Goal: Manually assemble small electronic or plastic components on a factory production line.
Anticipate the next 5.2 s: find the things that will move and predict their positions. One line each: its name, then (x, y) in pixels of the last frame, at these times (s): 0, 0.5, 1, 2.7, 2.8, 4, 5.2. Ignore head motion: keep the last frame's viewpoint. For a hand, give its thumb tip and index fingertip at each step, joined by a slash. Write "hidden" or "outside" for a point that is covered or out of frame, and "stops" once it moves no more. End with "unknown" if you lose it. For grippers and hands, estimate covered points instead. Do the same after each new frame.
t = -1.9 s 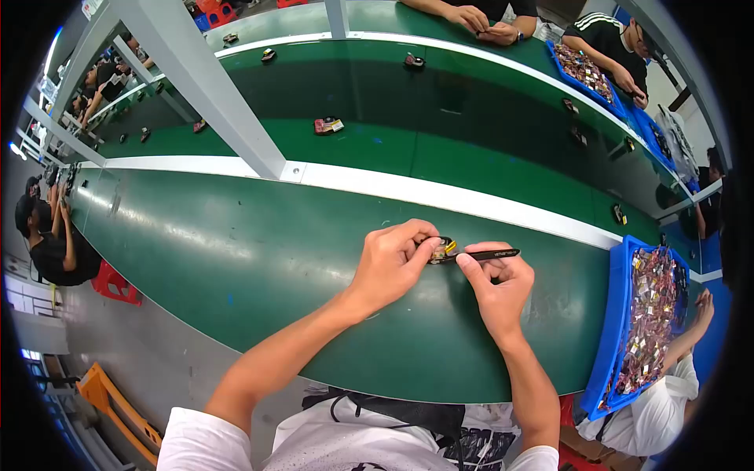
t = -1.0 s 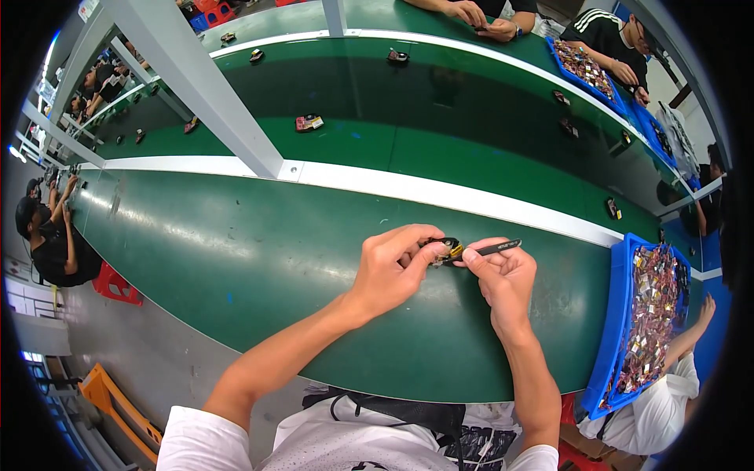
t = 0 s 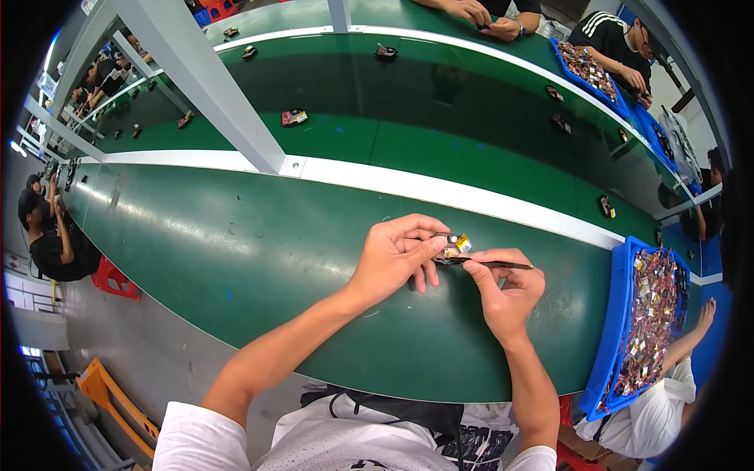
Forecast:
black tweezers: (491, 264) (501, 271) (513, 268) (544, 274) (544, 274) (555, 277) (555, 291)
small black electronic module with battery: (450, 247) (463, 249) (473, 251) (507, 258) (507, 258) (516, 259) (522, 265)
left hand: (442, 240)/(446, 234) (455, 242)/(459, 234) (465, 245)/(468, 237) (501, 250)/(503, 245) (502, 250)/(504, 245) (512, 248)/(514, 243) (523, 261)/(521, 250)
right hand: (468, 259)/(475, 258) (479, 264)/(486, 261) (494, 264)/(499, 263) (524, 272)/(530, 268) (525, 272)/(531, 268) (539, 274)/(546, 269) (539, 283)/(544, 284)

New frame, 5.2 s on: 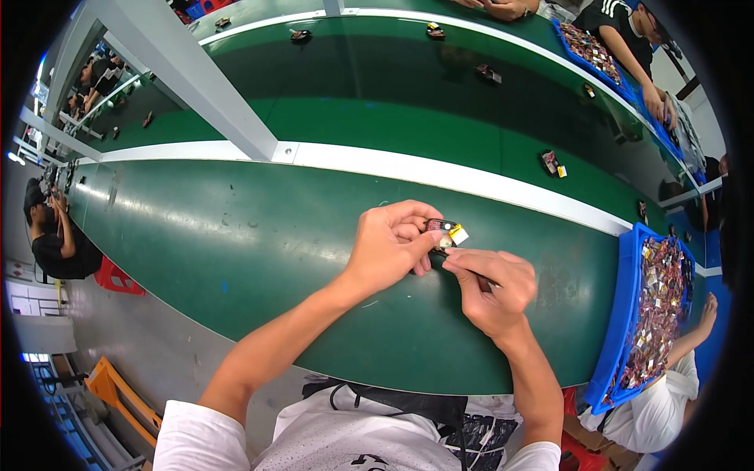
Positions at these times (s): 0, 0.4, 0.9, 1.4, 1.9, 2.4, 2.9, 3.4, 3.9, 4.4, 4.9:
black tweezers: (474, 270) (477, 255) (481, 258) (488, 256) (501, 246) (536, 260) (538, 257) (542, 254) (547, 255) (553, 275) (555, 274)
small black electronic module with battery: (443, 239) (413, 180) (375, 139) (333, 98) stops
small black electronic module with battery: (551, 164) (551, 164) (551, 164) (549, 161) (513, 189) (482, 258) (493, 255) (505, 256) (513, 259) (521, 258) (529, 260)
left hand: (440, 234)/(441, 222) (385, 176)/(383, 164) (399, 97)/(395, 81) (543, 146)/(532, 144) (494, 167)/(488, 165) (471, 237)/(470, 237) (481, 237)/(480, 233) (489, 243)/(490, 234) (496, 243)/(498, 235) (501, 240)/(504, 235) (507, 241)/(510, 234)
right hand: (453, 259)/(455, 260) (457, 250)/(469, 244) (462, 252)/(477, 252) (473, 252)/(487, 249) (484, 250)/(495, 239) (507, 258)/(516, 254) (517, 256)/(523, 250) (524, 254)/(523, 249) (529, 258)/(530, 252) (530, 268)/(537, 265) (534, 269)/(541, 264)

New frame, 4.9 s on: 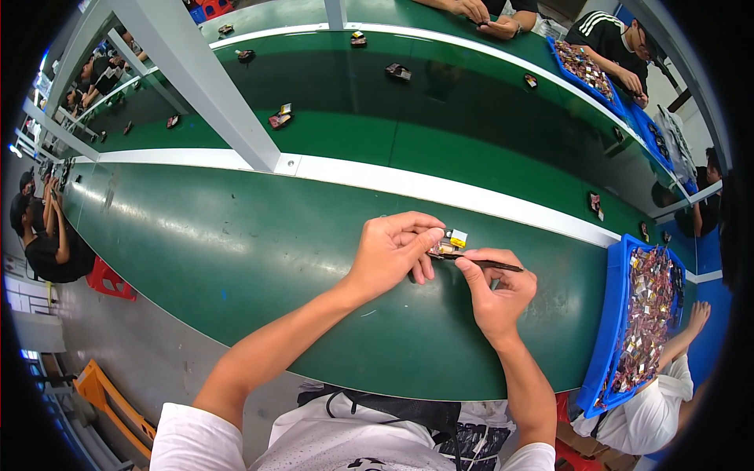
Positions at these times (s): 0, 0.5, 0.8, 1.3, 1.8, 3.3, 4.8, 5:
black tweezers: (483, 263) (486, 258) (485, 262) (485, 269) (487, 272) (441, 260) (452, 250) (431, 245)
small black electronic module with battery: (445, 244) (443, 242) (443, 243) (444, 246) (444, 247) (324, 117) stops
small black electronic module with battery: (595, 204) (595, 204) (595, 204) (595, 204) (595, 204) (551, 192) (399, 244) (375, 233)
left hand: (436, 233)/(442, 228) (438, 231)/(442, 230) (438, 229)/(442, 228) (442, 233)/(446, 233) (446, 245)/(450, 231) (553, 177)/(546, 172) (396, 235)/(399, 231) (375, 225)/(380, 223)
right hand: (462, 258)/(468, 253) (467, 254)/(473, 254) (465, 257)/(472, 252) (464, 261)/(469, 259) (463, 262)/(468, 263) (434, 258)/(444, 256) (433, 251)/(441, 244) (414, 245)/(421, 238)

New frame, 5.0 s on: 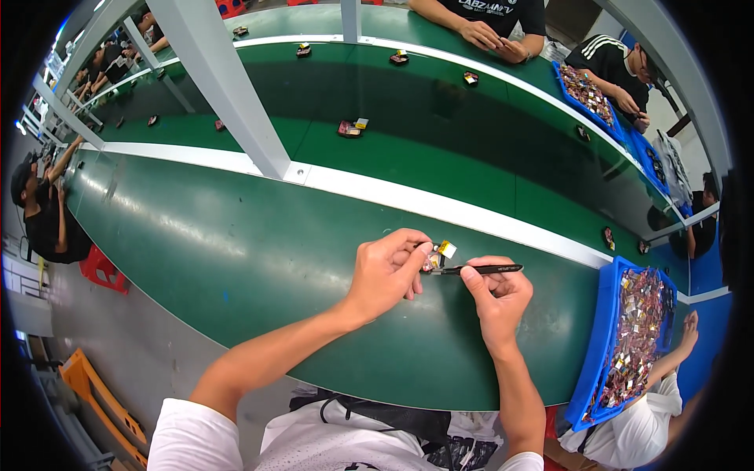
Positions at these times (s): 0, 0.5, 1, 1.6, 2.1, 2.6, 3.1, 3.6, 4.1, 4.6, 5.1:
black tweezers: (482, 270) (464, 262) (447, 253) (430, 248) (437, 249) (433, 261) (421, 272) (419, 270) (420, 260) (413, 268) (407, 265)
small black electronic module with battery: (436, 258) (419, 251) (405, 246) (391, 245) stops
left hand: (428, 248)/(429, 246) (411, 245)/(415, 239) (396, 242)/(402, 233) (380, 236)/(389, 229) (377, 232)/(393, 224) (377, 231)/(394, 225) (373, 229)/(391, 225) (371, 229)/(390, 224) (374, 237)/(388, 232) (369, 229)/(382, 225) (369, 232)/(381, 226)
right hand: (466, 269)/(472, 263) (446, 263)/(453, 257) (431, 252)/(434, 248) (411, 248)/(416, 245) (418, 250)/(423, 245) (410, 256)/(418, 254) (397, 260)/(402, 259) (394, 259)/(399, 256) (400, 255)/(406, 253) (392, 260)/(399, 256) (386, 258)/(391, 253)

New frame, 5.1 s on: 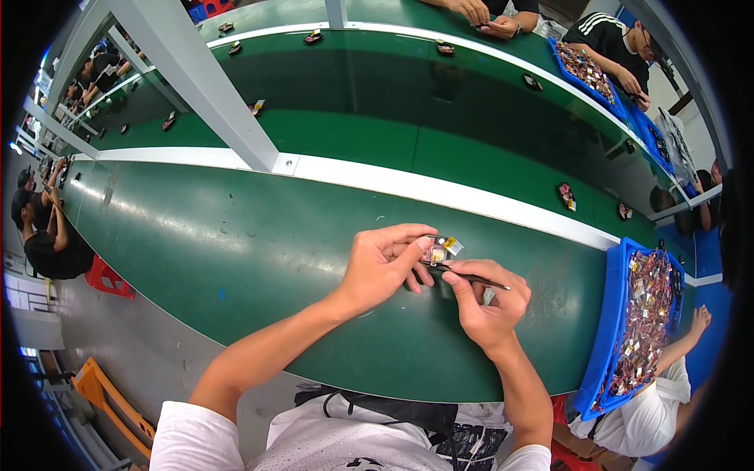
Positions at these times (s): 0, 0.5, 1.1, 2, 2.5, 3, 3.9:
black tweezers: (474, 278) (471, 283) (462, 286) (455, 261) (443, 261) (438, 259) (482, 249)
small black electronic module with battery: (437, 251) (437, 253) (433, 254) (390, 136) (348, 119) stops
small black electronic module with battery: (567, 195) (567, 195) (567, 195) (567, 195) (567, 195) (582, 196) (433, 245)
left hand: (426, 242)/(435, 233) (429, 247)/(438, 234) (427, 248)/(432, 237) (390, 135)/(393, 132) (496, 146)/(492, 137) (501, 150)/(494, 149) (416, 233)/(418, 223)
right hand: (449, 272)/(457, 267) (448, 272)/(451, 274) (443, 274)/(443, 276) (442, 256)/(451, 256) (432, 259)/(441, 256) (426, 259)/(435, 255) (464, 246)/(473, 239)

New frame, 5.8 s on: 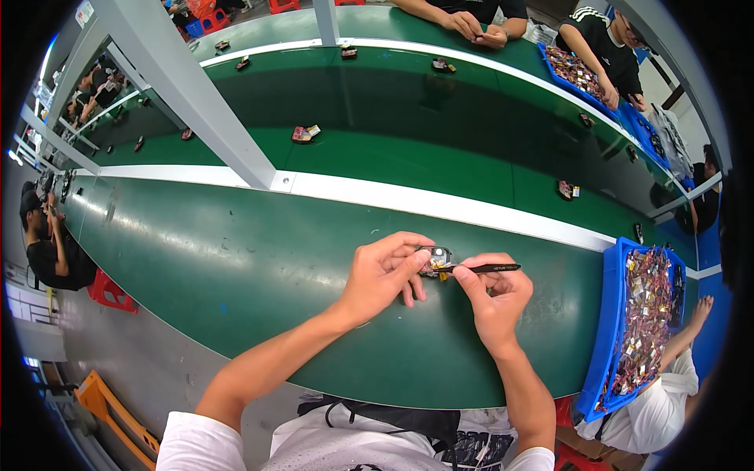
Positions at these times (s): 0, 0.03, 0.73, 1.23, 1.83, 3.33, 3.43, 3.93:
black tweezers: (481, 268) (481, 270) (475, 277) (472, 278) (470, 277) (448, 295) (447, 288) (448, 264)
small black electronic module with battery: (436, 263) (436, 262) (432, 258) (430, 257) (428, 260) (417, 265) (417, 258) (367, 139)
left hand: (423, 255)/(431, 245) (424, 255)/(431, 245) (420, 253)/(425, 242) (417, 250)/(424, 241) (416, 251)/(423, 245) (417, 262)/(420, 252) (416, 253)/(418, 246) (363, 113)/(343, 109)
right hand: (459, 268)/(466, 263) (459, 269)/(466, 264) (453, 273)/(460, 271) (449, 271)/(457, 267) (448, 271)/(455, 269) (427, 285)/(429, 287) (428, 280)/(433, 280) (435, 260)/(444, 258)

